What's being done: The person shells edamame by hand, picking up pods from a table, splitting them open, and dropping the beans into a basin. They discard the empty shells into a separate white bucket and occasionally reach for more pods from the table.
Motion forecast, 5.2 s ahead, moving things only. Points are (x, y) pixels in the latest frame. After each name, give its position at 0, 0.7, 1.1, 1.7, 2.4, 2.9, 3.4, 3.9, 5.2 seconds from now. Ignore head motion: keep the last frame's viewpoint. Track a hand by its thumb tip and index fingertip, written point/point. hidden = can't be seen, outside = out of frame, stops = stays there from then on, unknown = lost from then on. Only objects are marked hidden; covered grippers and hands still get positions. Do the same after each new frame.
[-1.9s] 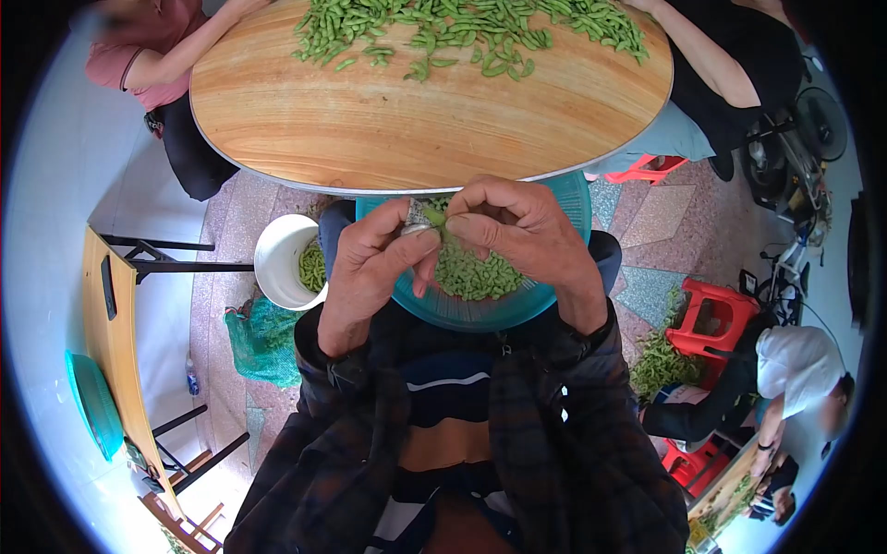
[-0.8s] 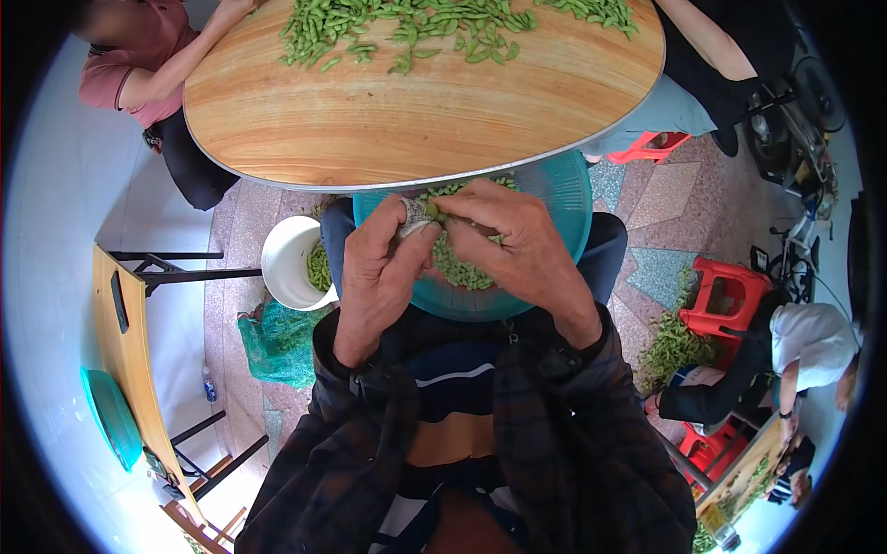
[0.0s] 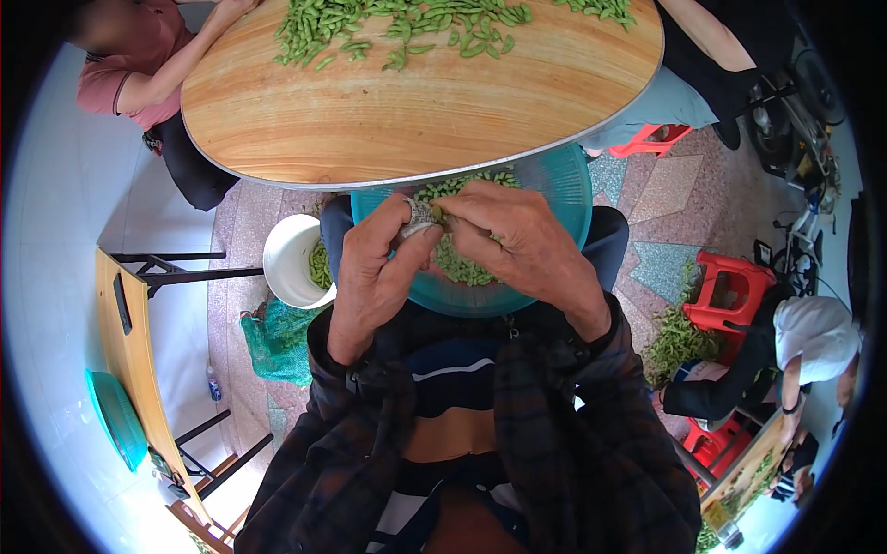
green edamame pod: (437, 212) (438, 215) (432, 226) (300, 235) hidden hidden hidden hidden hidden
green edamame pod: hidden hidden hidden hidden hidden (383, 160) (386, 197) (400, 216) (431, 211)
left hand: (433, 233)/(424, 235) (425, 226)/(434, 224) (420, 222)/(425, 227) (298, 242)/(305, 247) (280, 264)/(285, 267) (358, 187)/(367, 169) (370, 211)/(379, 191) (378, 221)/(393, 206) (416, 228)/(414, 231)
right hand: (460, 226)/(441, 203) (453, 221)/(445, 207) (448, 230)/(439, 214) (469, 224)/(463, 213) (419, 50)/(421, 40) (401, 159)/(395, 159) (404, 205)/(402, 197) (420, 221)/(416, 211) (446, 227)/(438, 203)

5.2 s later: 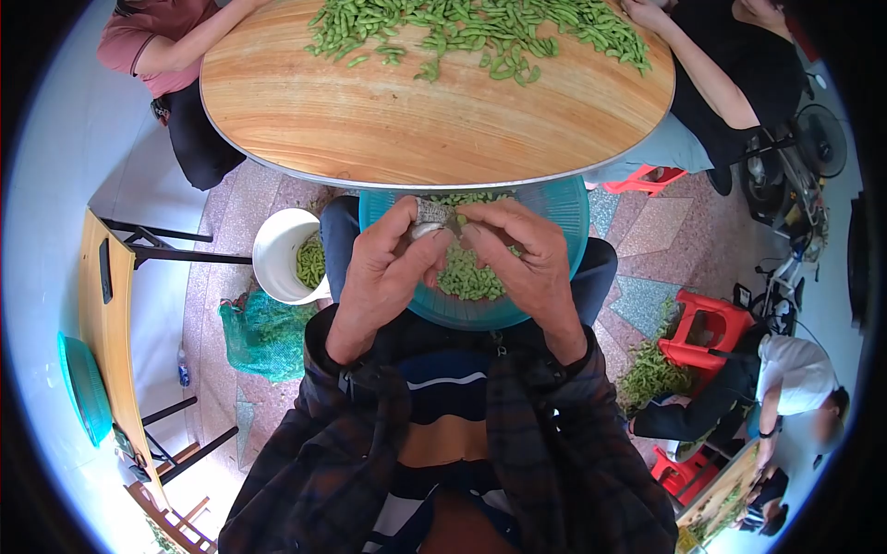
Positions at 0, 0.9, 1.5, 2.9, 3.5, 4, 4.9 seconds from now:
green edamame pod: (459, 219) (464, 225) (467, 231) (470, 236) (375, 231) hidden hidden
left hand: (444, 233)/(439, 235) (459, 244)/(445, 247) (459, 244)/(458, 251) (452, 237)/(457, 243) (370, 243)/(375, 246) (267, 261)/(273, 261) (355, 215)/(366, 206)
right hand: (470, 236)/(465, 212) (476, 222)/(470, 217) (479, 233)/(469, 230) (482, 245)/(471, 231) (496, 235)/(494, 233) (515, 217)/(523, 218) (491, 130)/(488, 122)

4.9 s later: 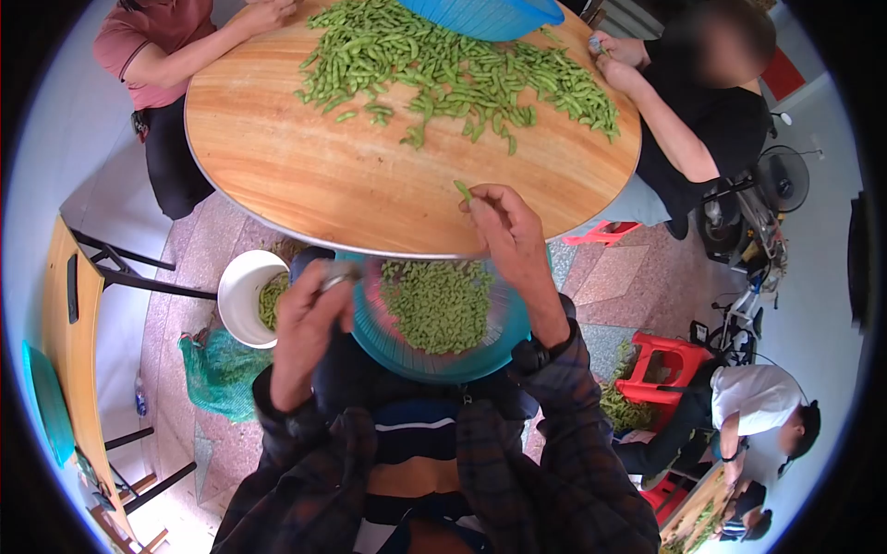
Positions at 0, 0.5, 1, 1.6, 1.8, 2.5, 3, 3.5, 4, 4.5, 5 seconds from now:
green edamame pod: (463, 191) (445, 271) (451, 285) (452, 291) (455, 293) (463, 299) (461, 307) (462, 321) (463, 312) (462, 308) (449, 308)
left hand: (346, 284)/(355, 275) (439, 293)/(445, 285) (445, 303)/(452, 292) (447, 308)/(457, 293) (453, 313)/(461, 299) (463, 320)/(465, 306) (452, 325)/(443, 320) (452, 339)/(451, 333) (453, 322)/(449, 325) (453, 323)/(444, 324) (439, 318)/(429, 322)
right hand: (475, 208)/(472, 198) (459, 295)/(461, 270) (465, 308)/(469, 285) (464, 316)/(472, 290) (463, 318)/(470, 291) (482, 312)/(461, 295) (478, 326)/(477, 304) (483, 327)/(471, 332) (479, 318)/(480, 304) (478, 309)/(463, 303) (472, 308)/(468, 296)

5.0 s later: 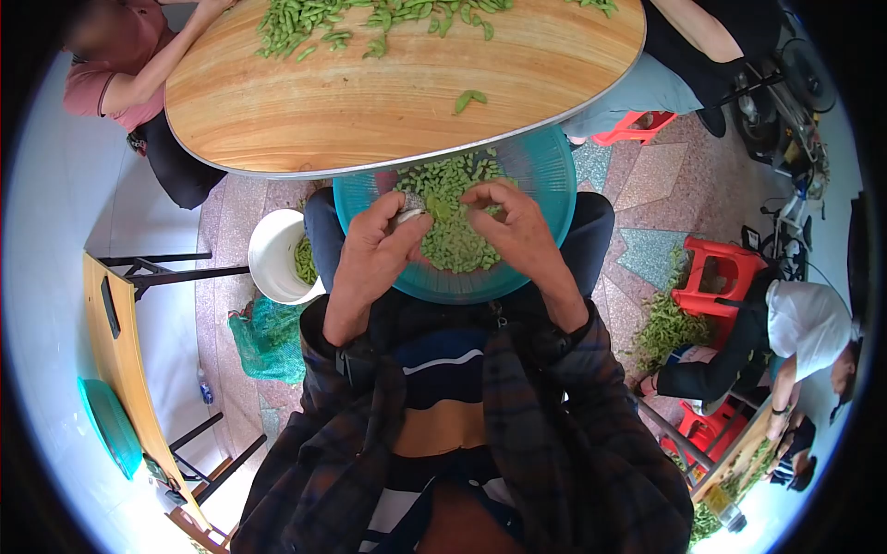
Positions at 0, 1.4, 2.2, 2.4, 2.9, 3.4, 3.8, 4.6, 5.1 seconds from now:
green edamame pod: (437, 208) (452, 222) (451, 222) (451, 225) (442, 228) (381, 228) (252, 249) hidden hidden
left hand: (426, 221)/(417, 228) (444, 241)/(433, 230) (442, 244)/(433, 229) (442, 246)/(433, 231) (432, 242)/(421, 231) (373, 249)/(363, 243) (243, 269)/(248, 266) (290, 236)/(291, 230) (327, 213)/(332, 209)
right hand: (469, 206)/(464, 195) (461, 216)/(443, 210) (460, 229)/(452, 215) (457, 235)/(452, 217) (450, 222)/(447, 212) (450, 215)/(450, 209) (477, 222)/(478, 218) (483, 14)/(487, 12) (477, 21)/(479, 12)

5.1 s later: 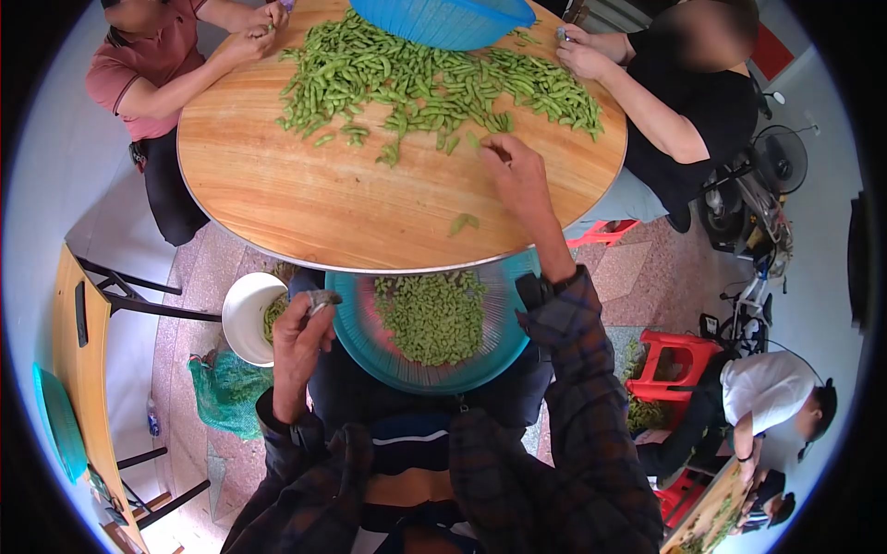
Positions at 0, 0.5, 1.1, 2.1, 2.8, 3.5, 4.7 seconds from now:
green edamame pod: (474, 140) (429, 289) (426, 308) (420, 316) (424, 320) (433, 324) (433, 329)
left hand: (328, 307)/(333, 304) (420, 314)/(427, 305) (417, 323)/(425, 315) (420, 340)/(404, 337) (422, 340)/(410, 333) (430, 339)/(423, 345) (423, 338)/(416, 344)
right hand: (485, 152)/(487, 141) (443, 309)/(440, 286) (438, 327)/(439, 305) (432, 325)/(426, 319) (434, 330)/(428, 314) (446, 332)/(435, 313) (447, 328)/(433, 319)

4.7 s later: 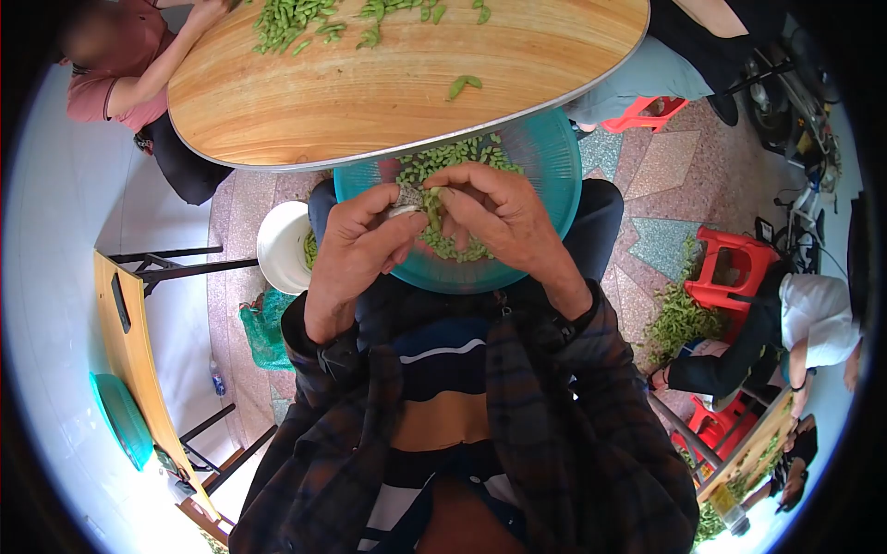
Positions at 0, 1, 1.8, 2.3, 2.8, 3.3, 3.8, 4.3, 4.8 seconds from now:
green edamame pod: (431, 202) (410, 190) (411, 190) (412, 191) (411, 193) (420, 206) (418, 212) (419, 226) (415, 223)
left hand: (420, 215)/(413, 224) (399, 203)/(406, 204) (412, 213)/(418, 207) (413, 210)/(417, 210) (414, 211)/(418, 208) (418, 224)/(420, 223) (419, 231)/(421, 226) (416, 245)/(413, 247) (411, 245)/(414, 241)
right hand: (447, 198)/(431, 191) (434, 215)/(430, 193) (437, 215)/(433, 193) (438, 215)/(436, 190) (440, 216)/(432, 194) (453, 203)/(435, 214) (439, 220)/(435, 206) (435, 244)/(436, 227) (427, 240)/(433, 226)

